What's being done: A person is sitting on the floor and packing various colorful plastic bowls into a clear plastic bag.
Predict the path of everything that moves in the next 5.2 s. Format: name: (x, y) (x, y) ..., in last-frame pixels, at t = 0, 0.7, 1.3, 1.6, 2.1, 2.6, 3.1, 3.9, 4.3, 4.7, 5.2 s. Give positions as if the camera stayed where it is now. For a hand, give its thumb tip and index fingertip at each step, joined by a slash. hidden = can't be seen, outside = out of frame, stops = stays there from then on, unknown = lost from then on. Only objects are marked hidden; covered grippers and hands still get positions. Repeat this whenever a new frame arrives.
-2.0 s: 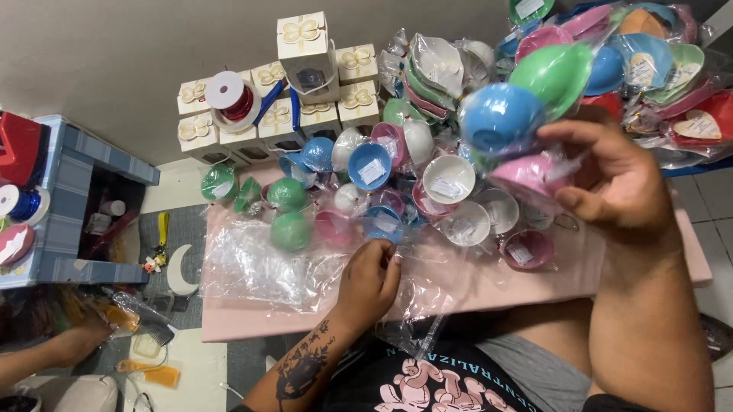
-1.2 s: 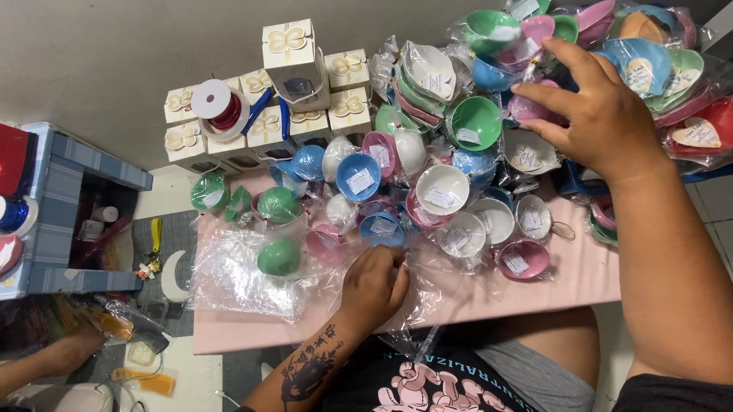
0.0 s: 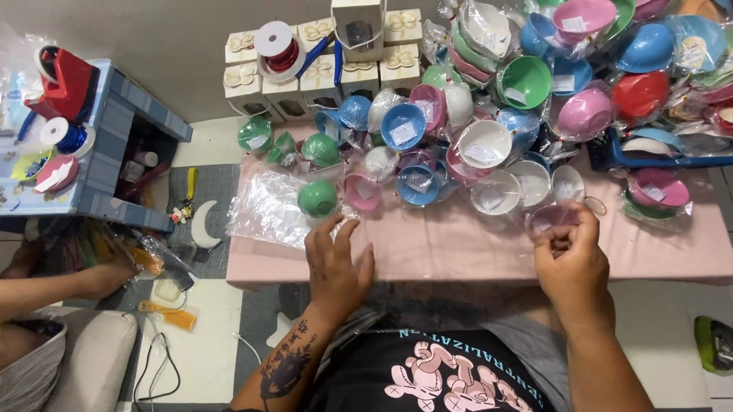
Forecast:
large clear plastic bag: (441, 265) (447, 285) (455, 277) (465, 282) (465, 261) (466, 250) (474, 252) (473, 254) (475, 257) (476, 259) (478, 267)
small wrapped pink bowl with label: (552, 220) (552, 220) (552, 220) (552, 220) (552, 220) (552, 220) (552, 220) (555, 226) (637, 236) (577, 282) (514, 264)
left hand: (371, 249)/(360, 225) (403, 299)/(408, 267) (414, 310)/(414, 271) (411, 283)/(414, 252) (406, 268)/(409, 242) (406, 265)/(405, 237) stops
right hand: (537, 239)/(564, 208) (524, 273)/(558, 248) (551, 281)/(541, 269) (509, 292)/(488, 259) (455, 283)/(448, 260) (521, 281)/(511, 256) (570, 211)/(566, 196) (576, 222)/(575, 206) (667, 247)/(681, 250) (597, 286)/(604, 277) (527, 273)/(524, 244)

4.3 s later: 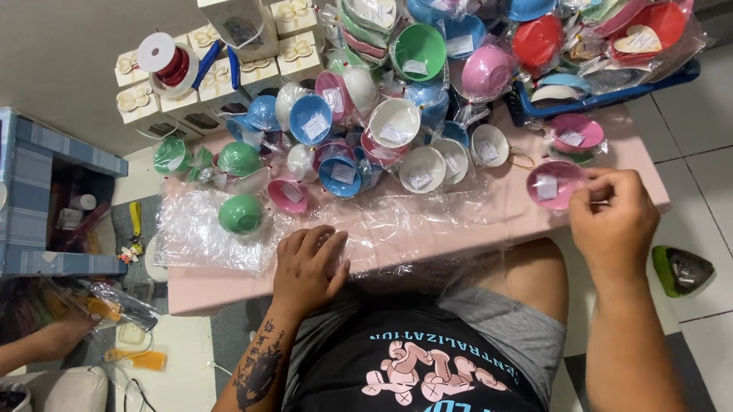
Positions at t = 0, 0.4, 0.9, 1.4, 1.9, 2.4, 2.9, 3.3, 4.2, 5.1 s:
large clear plastic bag: (412, 238) (414, 240) (419, 248) (412, 249) (413, 248) (410, 245) (409, 255) (409, 252) (400, 257) (406, 253)
small wrapped pink bowl with label: (555, 185) (512, 243) (453, 237) (442, 233) (415, 224) (392, 216) (382, 231) (371, 228) (349, 234) (362, 232)
left hand: (346, 263)/(341, 236) (345, 262)/(341, 236) (344, 260)/(339, 232) (342, 259)/(336, 232) (351, 262)/(350, 238) (423, 244)/(424, 242) (402, 253)/(400, 231) (382, 260)/(363, 217) (347, 261)/(334, 230) (324, 236)/(310, 211)
right hand: (586, 191)/(597, 191) (532, 242)/(536, 232) (467, 243)/(461, 215) (461, 247)/(455, 220) (433, 248)/(432, 232) (428, 243)/(423, 225) (430, 248)/(421, 225) (405, 238)/(405, 221) (389, 238)/(373, 225) (389, 239)/(382, 236)

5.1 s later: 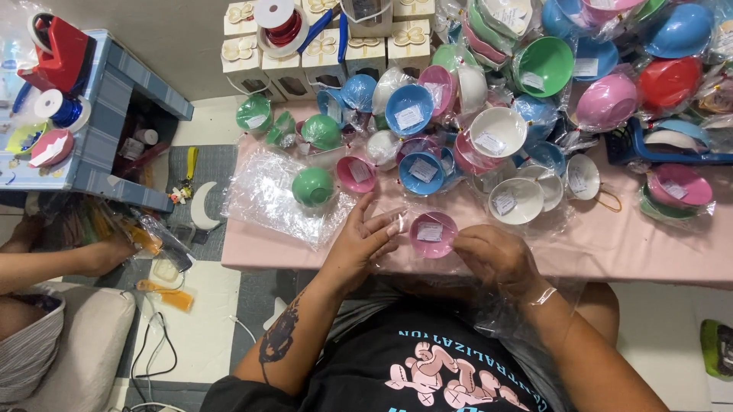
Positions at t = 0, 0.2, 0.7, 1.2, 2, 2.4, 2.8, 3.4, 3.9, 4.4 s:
large clear plastic bag: (472, 265) (470, 268) (456, 261) (495, 272) (481, 264) (479, 260) (480, 269) (480, 272) (482, 273) (468, 267)
small wrapped pink bowl with label: (433, 233) (428, 235) (405, 225) (398, 222) (396, 221) (395, 220) (397, 223) (400, 223) (398, 228) (393, 219)
small wrapped white bowl with label: (515, 200) (515, 200) (515, 200) (515, 200) (566, 167) (669, 255) (573, 264) (459, 234) (439, 236) (422, 228)
left hand: (394, 228)/(379, 199) (400, 234)/(404, 214) (410, 234)/(412, 214) (401, 230)/(410, 214) (400, 229)/(408, 214) (398, 228)/(402, 213) (400, 230)/(403, 213) (404, 231)/(406, 214) (408, 239)/(410, 213) (409, 237)/(402, 205)
right hand: (457, 247)/(450, 242) (454, 246)/(447, 240) (444, 249)/(429, 232) (633, 187)/(609, 173) (595, 169)/(596, 164) (695, 269)/(695, 273) (586, 275)/(596, 276) (494, 248)/(498, 240) (455, 264)/(457, 223) (441, 254)/(438, 231)

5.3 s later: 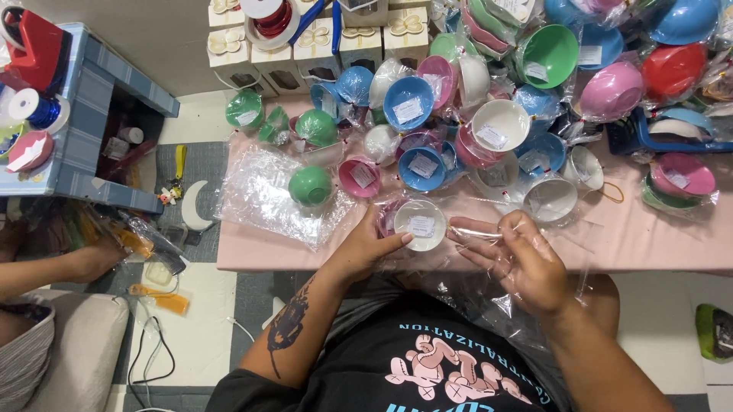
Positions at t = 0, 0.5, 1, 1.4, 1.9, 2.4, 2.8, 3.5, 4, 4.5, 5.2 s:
large clear plastic bag: (481, 263) (468, 263) (470, 262) (468, 267) (467, 271) (471, 270) (471, 276) (472, 279) (473, 275) (478, 270) (476, 277)
small wrapped white bowl with label: (419, 225) (418, 231) (410, 229) (422, 231) (402, 233) (414, 226) (401, 223) (403, 226) (396, 224) (410, 224) (411, 219)
left hand: (412, 240)/(399, 202) (410, 244)/(404, 202) (406, 236)/(398, 195) (416, 230)/(386, 201) (409, 237)/(389, 192) (427, 248)/(420, 206) (408, 242)/(414, 207) (415, 244)/(413, 198) (397, 247)/(384, 208) (404, 238)/(406, 199) (401, 230)/(411, 190)
right hand: (508, 230)/(504, 237) (442, 249)/(455, 216) (452, 230)/(440, 226) (454, 241)/(443, 226) (452, 230)/(435, 220) (484, 219)/(453, 210) (497, 281)/(448, 238) (420, 242)/(422, 221) (416, 235)/(422, 230) (428, 232)/(423, 213) (435, 230)/(436, 204)

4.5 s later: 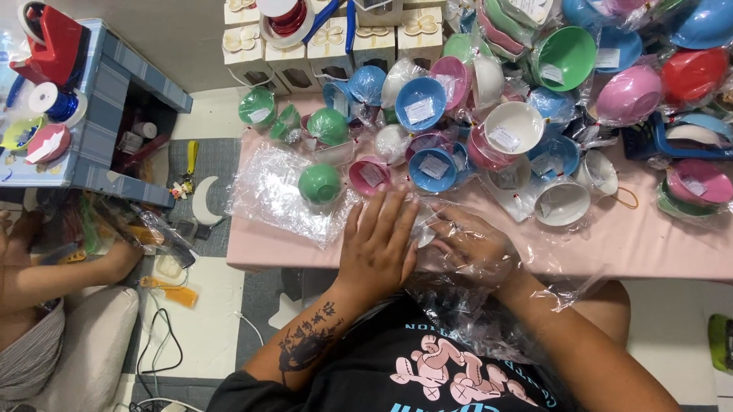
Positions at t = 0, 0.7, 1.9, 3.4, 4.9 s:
left hand: (413, 240)/(416, 202) (410, 232)/(422, 192) (458, 237)/(471, 211) (425, 232)/(392, 189) (429, 235)/(431, 196)
right hand: (437, 235)/(433, 216) (444, 233)/(446, 207) (439, 234)/(439, 226) (450, 219)/(447, 209) (558, 207)/(571, 158)

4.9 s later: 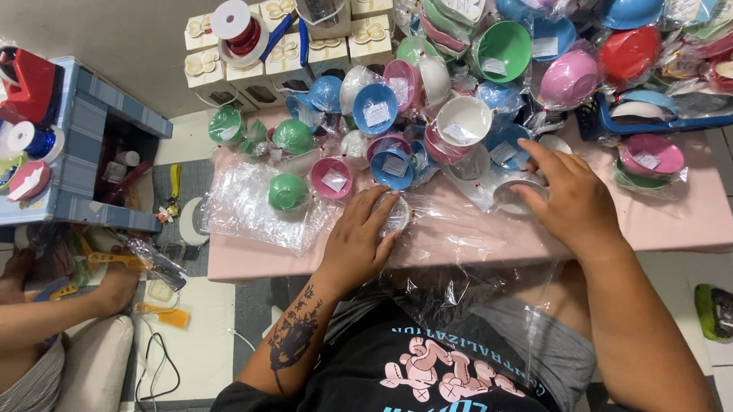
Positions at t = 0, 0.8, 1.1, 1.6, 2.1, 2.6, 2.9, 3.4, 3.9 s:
large clear plastic bag: (460, 261) (469, 269) (464, 272) (459, 265) (461, 280) (468, 274) stops
small wrapped white bowl with label: (519, 192) (605, 300) (525, 266) (440, 233) (432, 244) (428, 238) (426, 239) (423, 244) (421, 244)
left hand: (398, 230)/(396, 192) (395, 229)/(395, 191) (395, 229)/(395, 192) (397, 230)/(396, 193) (400, 230)/(400, 194) (424, 240)/(423, 220) (416, 225)/(417, 220) (425, 222)/(427, 215) (428, 223)/(432, 218)
right hand: (520, 191)/(525, 143) (625, 291)/(634, 282) (547, 274)/(549, 249) (482, 240)/(476, 214) (468, 243)/(460, 224) (455, 240)/(452, 222) (449, 243)/(446, 226) (456, 246)/(452, 233) (430, 258)/(439, 227)

